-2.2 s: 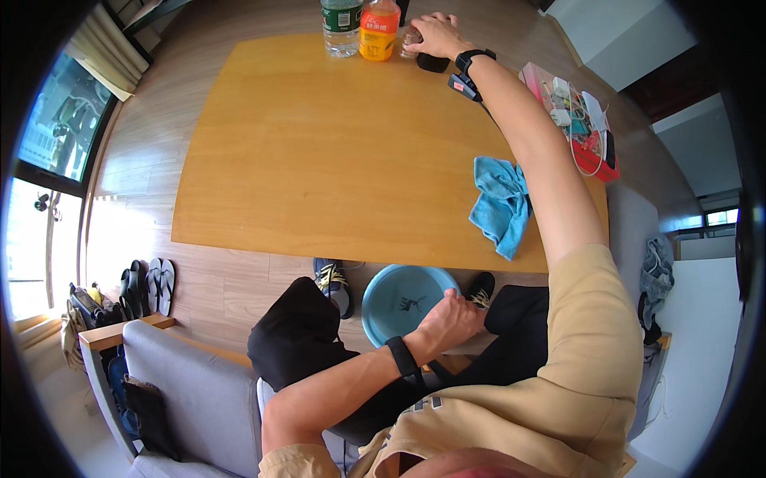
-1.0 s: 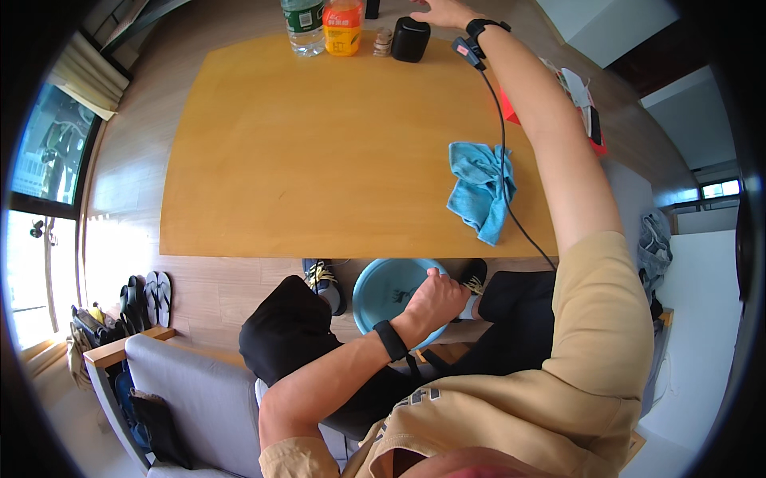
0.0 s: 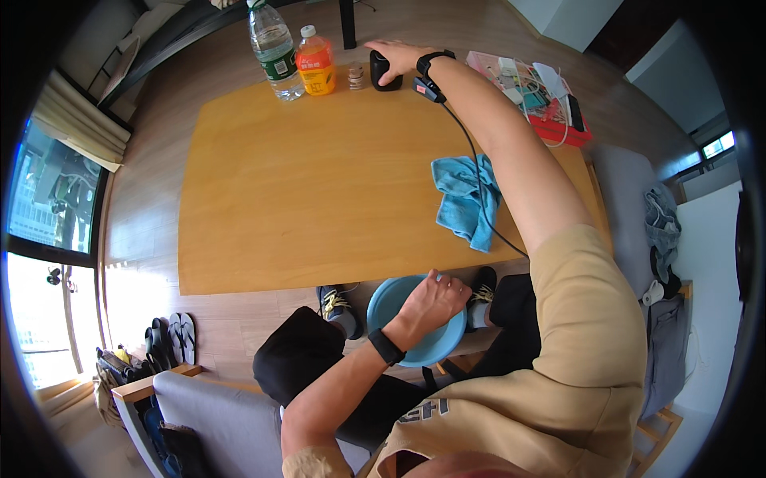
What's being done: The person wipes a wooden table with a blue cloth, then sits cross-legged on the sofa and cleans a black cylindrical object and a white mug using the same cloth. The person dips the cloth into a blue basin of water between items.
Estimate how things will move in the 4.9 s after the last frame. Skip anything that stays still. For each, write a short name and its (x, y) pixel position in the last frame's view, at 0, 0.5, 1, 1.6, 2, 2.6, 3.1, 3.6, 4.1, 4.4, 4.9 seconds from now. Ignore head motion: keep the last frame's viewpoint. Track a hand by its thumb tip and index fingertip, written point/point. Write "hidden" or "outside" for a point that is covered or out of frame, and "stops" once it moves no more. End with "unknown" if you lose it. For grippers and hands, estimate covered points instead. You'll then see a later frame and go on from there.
white mug with tree print: hidden hidden (651, 293) (647, 291) (640, 222) (441, 192) (396, 205) (426, 190) (439, 209) (443, 208) (425, 223)
blue cloth: (466, 198) (466, 198) (466, 198) (466, 198) (466, 198) (466, 198) (459, 201) (458, 213) (472, 210) (478, 209) (458, 229)
left hand: (454, 297)/(454, 292) (457, 267)/(472, 244) (424, 258)/(431, 244) (423, 256)/(423, 245) (514, 244)/(518, 232) (433, 210)/(443, 214) (401, 209)/(409, 206) (440, 231)/(451, 214) (426, 215)/(403, 192) (435, 216)/(426, 212) (444, 223)/(423, 219)
right hand: (383, 76)/(368, 45) (639, 123)/(637, 112) (661, 305)/(660, 309) (644, 282)/(641, 295) (649, 247)/(637, 228) (453, 227)/(448, 190) (462, 193)/(468, 182) (450, 201)/(455, 193) (467, 182)/(460, 187) (477, 179)/(462, 178) (450, 215)/(452, 204)

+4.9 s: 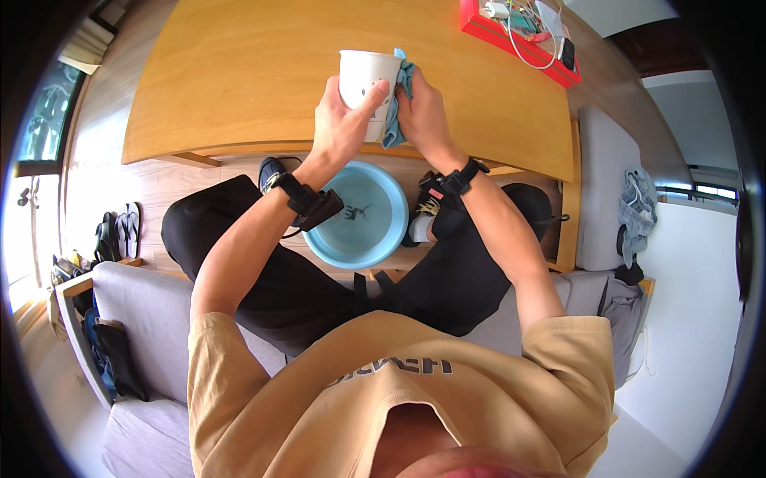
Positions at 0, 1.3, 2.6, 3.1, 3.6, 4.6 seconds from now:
white mug with tree print: (367, 91) (360, 74) (332, 63) (361, 73) (367, 83) (360, 76)
blue cloth: (400, 98) (376, 80) (350, 107) (420, 92) (394, 109) (405, 101)
left hand: (381, 80)/(365, 84) (345, 65)/(359, 73) (305, 56)/(358, 57) (332, 53)/(363, 57) (375, 69)/(355, 67) (337, 60)/(370, 64)
right hand: (396, 85)/(400, 76) (361, 109)/(361, 60) (351, 146)/(338, 102) (435, 59)/(412, 47) (391, 83)/(393, 62) (401, 71)/(386, 84)

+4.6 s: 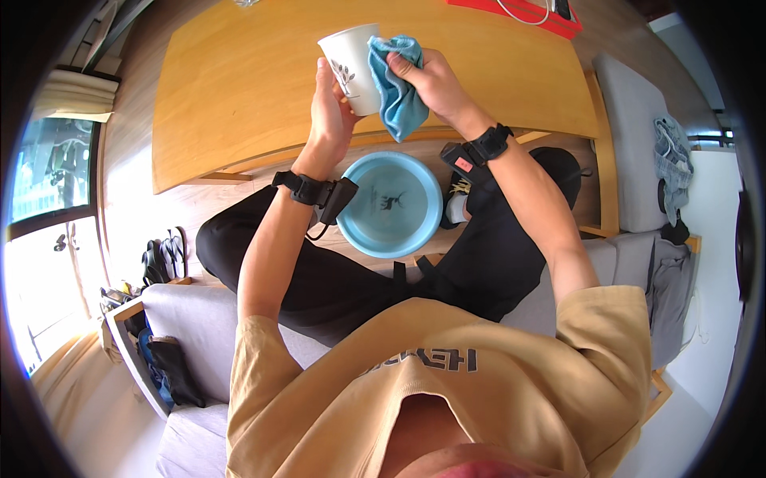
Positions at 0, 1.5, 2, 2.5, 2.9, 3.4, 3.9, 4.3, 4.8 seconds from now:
white mug with tree print: (356, 69) (366, 99) (367, 97) (369, 83) (374, 63) (387, 87) (379, 78) (344, 76) (336, 88)
blue cloth: (399, 84) (395, 93) (400, 87) (401, 85) (412, 63) (406, 90) (409, 70) (380, 86) (371, 98)
left hand: (325, 60)/(360, 56) (359, 74)/(365, 84) (340, 72)/(374, 86) (343, 65)/(363, 87) (369, 63)/(361, 54) (381, 61)/(345, 40) (382, 55)/(379, 49) (318, 56)/(365, 54) (310, 72)/(359, 62)
right hand: (385, 56)/(378, 72) (396, 65)/(376, 67) (396, 58)/(379, 69) (369, 73)/(376, 60) (400, 48)/(384, 35) (434, 43)/(386, 55) (416, 31)/(398, 28) (376, 77)/(376, 47) (358, 93)/(356, 66)

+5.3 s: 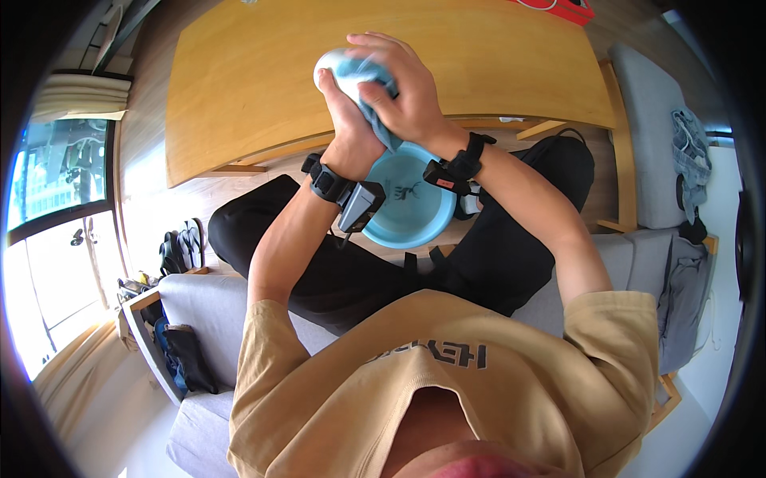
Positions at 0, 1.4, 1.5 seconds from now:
white mug with tree print: (346, 81) (404, 112) (398, 106)
blue cloth: (372, 88) (414, 39) (415, 38)
left hand: (318, 70)/(374, 59) (416, 145)/(404, 93) (413, 139)/(399, 89)
right hand: (372, 64)/(367, 45) (397, 33)/(388, 42) (399, 35)/(386, 39)

